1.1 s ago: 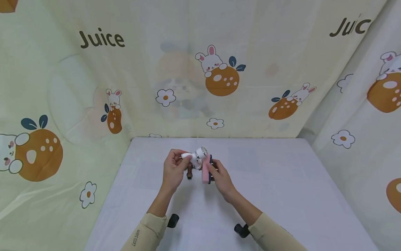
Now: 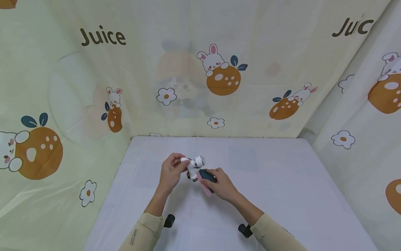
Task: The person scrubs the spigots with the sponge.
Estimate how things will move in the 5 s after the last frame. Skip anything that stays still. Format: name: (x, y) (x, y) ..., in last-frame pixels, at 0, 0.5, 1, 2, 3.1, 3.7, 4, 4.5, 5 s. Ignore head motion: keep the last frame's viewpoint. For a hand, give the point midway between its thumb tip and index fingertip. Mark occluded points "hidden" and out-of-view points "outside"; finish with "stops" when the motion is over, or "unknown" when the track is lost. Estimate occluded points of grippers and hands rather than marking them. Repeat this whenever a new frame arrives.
white spigot: (194, 165) (190, 184) (189, 193) stops
brown spigot: (189, 175) (189, 175) (189, 175) (189, 175) (192, 162) (196, 170) (200, 174) (203, 168) (207, 169)
pink and dark blue sponge: (206, 181) (215, 179) (216, 179) (214, 179) (212, 179) (213, 178) (214, 178) (216, 170) (212, 167)
left hand: (194, 159) (195, 173) (194, 182) (195, 175) (205, 164) (207, 171) (207, 169) (209, 159) (212, 161)
right hand: (210, 173) (219, 172) (220, 172) (219, 172) (217, 171) (217, 171) (220, 169) (221, 162) (216, 162)

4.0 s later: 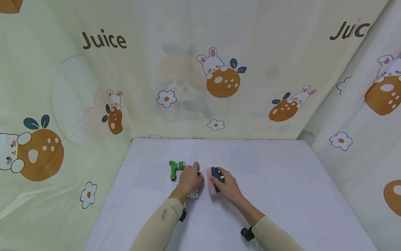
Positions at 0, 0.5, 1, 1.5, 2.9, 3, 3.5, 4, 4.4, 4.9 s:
brown spigot: (199, 174) (202, 167) (204, 167) (205, 167) (210, 170) (210, 170) (204, 164) stops
pink and dark blue sponge: (214, 179) (216, 172) (211, 169) (212, 168) (219, 164) (219, 164) (217, 168) (214, 166) stops
left hand: (207, 171) (209, 161) (212, 163) (213, 163) (221, 168) (222, 167) (212, 162) (216, 162) (215, 163) (216, 165)
right hand: (220, 170) (221, 164) (216, 164) (217, 162) (223, 157) (224, 157) (221, 160) (218, 158) (217, 157) (217, 155)

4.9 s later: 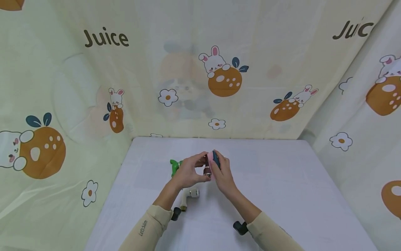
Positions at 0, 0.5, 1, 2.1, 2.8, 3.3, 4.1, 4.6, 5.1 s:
brown spigot: (207, 165) (206, 165) (206, 165) (210, 167) (206, 164) (198, 156) (201, 156) (203, 157) (206, 159)
left hand: (218, 164) (216, 164) (216, 164) (219, 167) (214, 162) (208, 154) (211, 155) (212, 156) (215, 157)
right hand: (218, 154) (217, 154) (217, 155) (217, 161) (226, 151) (218, 157) (218, 153) (220, 152) (222, 151)

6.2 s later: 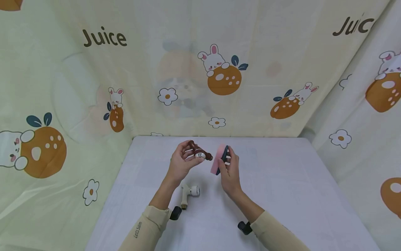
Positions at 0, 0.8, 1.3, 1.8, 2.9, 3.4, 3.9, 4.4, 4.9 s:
pink and dark blue sponge: (220, 159) (207, 162) (208, 160) (209, 160) (210, 156) stops
left hand: (204, 149) (202, 146) (205, 148) (207, 154) (209, 154) stops
right hand: (228, 152) (216, 159) (215, 157) stops

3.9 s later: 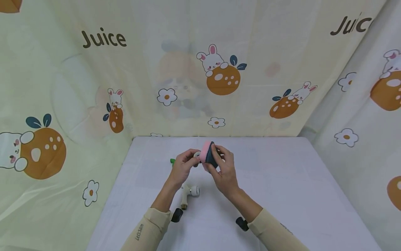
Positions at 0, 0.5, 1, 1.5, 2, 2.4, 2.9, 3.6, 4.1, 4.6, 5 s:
brown spigot: (197, 158) (197, 159) (198, 159) (199, 160) (201, 163) (202, 164) (204, 165) (207, 166) (208, 168) (205, 169) (202, 168)
pink and dark blue sponge: (209, 155) (210, 154) (211, 154) (215, 155) (216, 154) (218, 152) (219, 155) (216, 161) (216, 162) (218, 164) (223, 152)
left hand: (208, 155) (208, 156) (208, 156) (209, 157) (210, 159) (211, 161) (212, 164) (209, 164) stops
right hand: (215, 154) (215, 154) (215, 154) (217, 154) (219, 153) (222, 151) (224, 148) (220, 152) (222, 151) (222, 153) (228, 144)

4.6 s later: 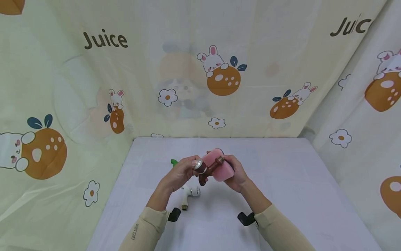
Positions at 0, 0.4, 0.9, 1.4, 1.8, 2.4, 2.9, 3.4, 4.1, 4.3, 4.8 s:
brown spigot: (206, 169) (203, 169) (201, 165) (203, 166) (207, 169) (199, 161) (198, 159) (199, 158) (201, 162) (201, 162) (205, 163)
pink and dark blue sponge: (218, 165) (224, 153) (219, 155) (219, 154) (224, 150) (222, 158) (211, 165) stops
left hand: (207, 166) (208, 167) (211, 166) (213, 168) (216, 171) (210, 155) (210, 157) (211, 159) (212, 160) (212, 161) (215, 162)
right hand: (222, 153) (228, 144) (221, 151) (221, 150) (227, 145) (227, 151) (216, 159) stops

